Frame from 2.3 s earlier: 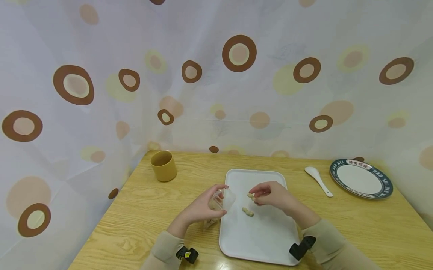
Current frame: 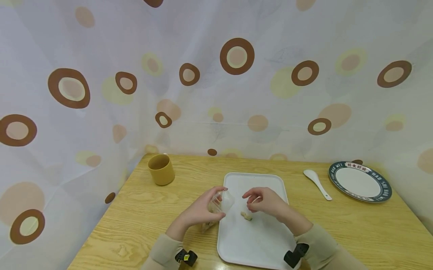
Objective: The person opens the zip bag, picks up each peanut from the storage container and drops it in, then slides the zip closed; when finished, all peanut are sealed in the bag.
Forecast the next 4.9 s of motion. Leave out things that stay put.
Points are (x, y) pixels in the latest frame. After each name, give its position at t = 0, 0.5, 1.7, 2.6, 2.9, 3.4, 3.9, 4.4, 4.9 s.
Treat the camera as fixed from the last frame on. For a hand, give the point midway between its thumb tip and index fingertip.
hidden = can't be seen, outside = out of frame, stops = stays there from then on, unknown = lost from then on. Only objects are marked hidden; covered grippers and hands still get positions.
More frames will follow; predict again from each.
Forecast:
clear plastic zip bag: (219, 207) (219, 207) (219, 207) (221, 206) (221, 206) (223, 206) (224, 203) (226, 202) (230, 204)
peanut in shell: (246, 216) (246, 216) (245, 215) (238, 191) (231, 193) hidden hidden hidden hidden
left hand: (231, 198) (230, 198) (230, 199) (232, 198) (233, 199) (233, 198) (235, 193) (239, 190) (238, 185)
right hand: (249, 199) (250, 203) (248, 211) (243, 191) (239, 190) (242, 190) (241, 193) (241, 199) (245, 197)

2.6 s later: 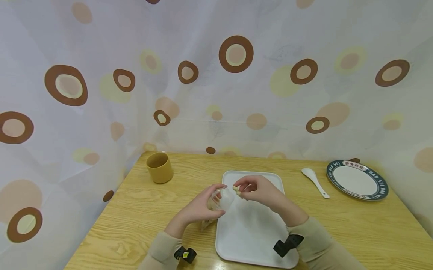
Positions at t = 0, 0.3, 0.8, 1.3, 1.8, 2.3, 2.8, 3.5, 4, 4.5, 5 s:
clear plastic zip bag: (219, 204) (219, 205) (221, 204) (222, 201) (224, 200) (229, 202) (231, 207) (232, 204) (235, 200) (236, 203) (240, 205)
left hand: (230, 196) (231, 197) (232, 196) (233, 191) (237, 189) (236, 183) (232, 183) (228, 181) (231, 184) (238, 188) (242, 190)
right hand: (241, 189) (237, 188) (240, 188) (240, 191) (239, 198) (243, 195) (248, 192) (250, 186) (253, 184) (251, 187) (250, 188)

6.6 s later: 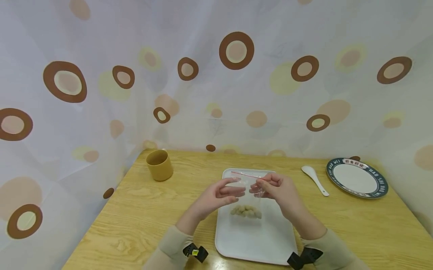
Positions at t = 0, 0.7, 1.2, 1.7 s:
clear plastic zip bag: (246, 197) (235, 197) (209, 197) (198, 201)
left hand: (244, 186) (237, 198) (211, 194) (197, 196)
right hand: (258, 180) (251, 176) (227, 193) (218, 196)

